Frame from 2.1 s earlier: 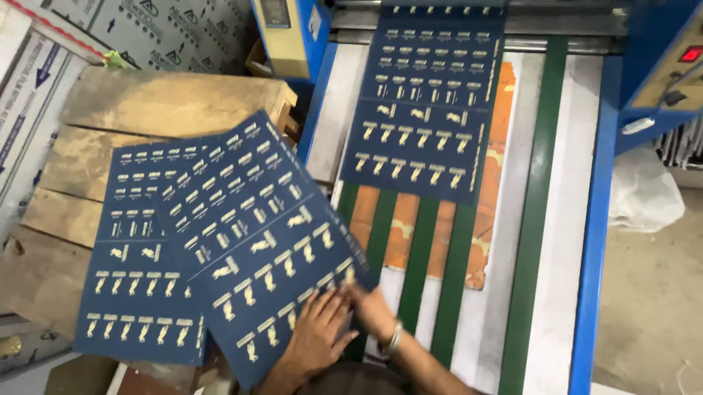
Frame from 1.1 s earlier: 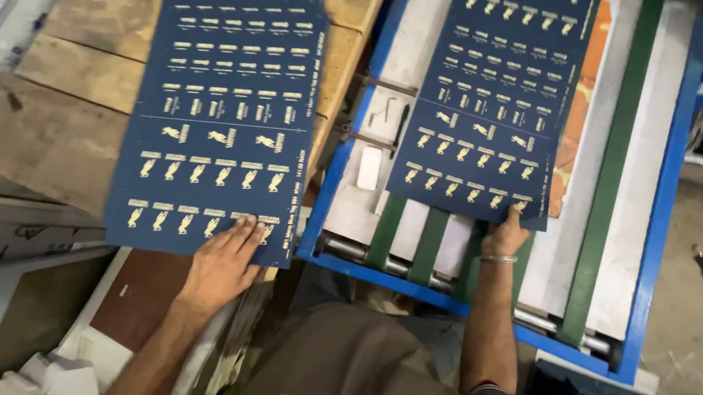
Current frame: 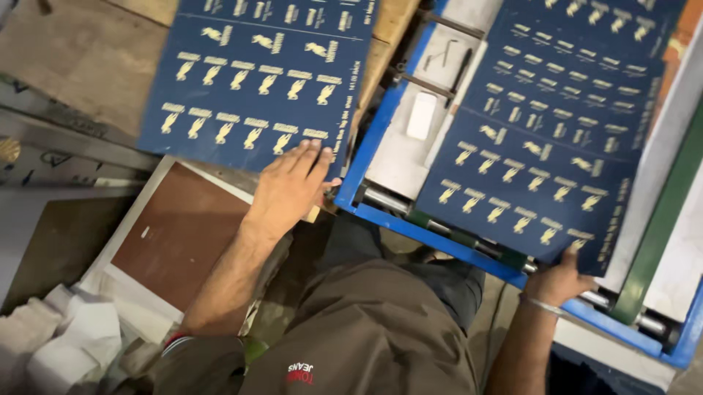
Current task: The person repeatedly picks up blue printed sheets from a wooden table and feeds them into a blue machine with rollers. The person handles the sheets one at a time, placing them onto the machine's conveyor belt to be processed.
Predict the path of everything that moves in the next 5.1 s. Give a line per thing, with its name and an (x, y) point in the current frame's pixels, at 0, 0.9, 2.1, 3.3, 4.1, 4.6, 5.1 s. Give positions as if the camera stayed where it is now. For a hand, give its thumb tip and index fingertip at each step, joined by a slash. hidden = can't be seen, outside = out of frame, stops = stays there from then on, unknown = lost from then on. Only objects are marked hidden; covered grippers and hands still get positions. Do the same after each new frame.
blue printed sheet: (544, 148) (555, 84) (555, 84) hidden hidden hidden hidden
blue printed sheet: (261, 60) (260, 54) (535, 171) (635, 67) (635, 67) (635, 67) hidden
blue printed sheet: hidden hidden (258, 55) (371, 88) (537, 171) (558, 150) (582, 87)
blue printed sheet: hidden hidden hidden (207, 36) (207, 36) (270, 42) (245, 41)
left hand: (333, 184)/(326, 150) (297, 174)/(304, 150) (318, 179)/(318, 152) (409, 236)/(416, 195) (322, 177)/(322, 144) (315, 174)/(316, 156) (265, 160)/(273, 130)
right hand: (571, 245)/(583, 239) (515, 212)/(506, 206) (560, 282)/(568, 275) (435, 211)/(427, 194) (555, 284)/(565, 276) (562, 253)/(571, 247) (502, 228)/(495, 218)

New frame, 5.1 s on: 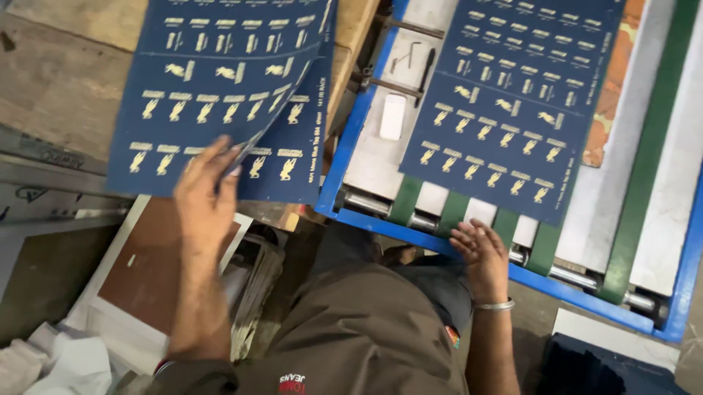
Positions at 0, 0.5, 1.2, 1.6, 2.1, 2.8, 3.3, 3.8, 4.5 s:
blue printed sheet: (214, 71) (360, 102) (490, 171) (501, 151) (500, 99) (500, 99) (500, 99) (500, 99) hidden
blue printed sheet: hidden (193, 93) (193, 93) (241, 78) (234, 84) (420, 116) (509, 165) (499, 158) (543, 27)
blue printed sheet: hidden hidden hidden hidden hidden (238, 92) (238, 92) (238, 92) (236, 77)
left hand: (243, 182)/(249, 152) (387, 249)/(382, 201) (296, 205)/(294, 165) (297, 204)/(294, 166) (284, 200)/(289, 162) (338, 202)/(321, 153) (307, 167)/(296, 152) (306, 207)/(303, 173) (283, 205)/(289, 170)
right hand: (483, 229)/(475, 220) (455, 210)/(460, 193) (528, 283)/(543, 274) (532, 262)/(545, 253) (503, 225)/(495, 219) (516, 219)/(524, 200) (558, 272)/(566, 266) (543, 262)/(552, 254) (506, 209)/(493, 203)

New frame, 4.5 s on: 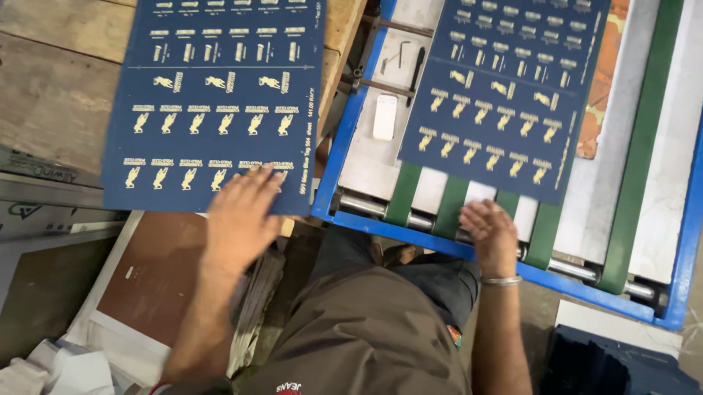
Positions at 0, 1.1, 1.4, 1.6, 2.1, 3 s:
blue printed sheet: (218, 82) (506, 149) (482, 160) (485, 138) (492, 89) hidden
blue printed sheet: hidden (213, 77) (213, 77) (213, 77) (200, 99) (477, 121)
left hand: (270, 210)/(274, 174) (291, 194)/(276, 163) (290, 195)/(278, 163) (288, 194)/(277, 166) (275, 204)/(266, 180) (291, 201)/(280, 161)
right hand: (495, 204)/(482, 199) (557, 252)/(566, 242) (533, 267)/(543, 256) (538, 236)/(546, 228) (475, 222)/(465, 214) (537, 228)/(548, 216)

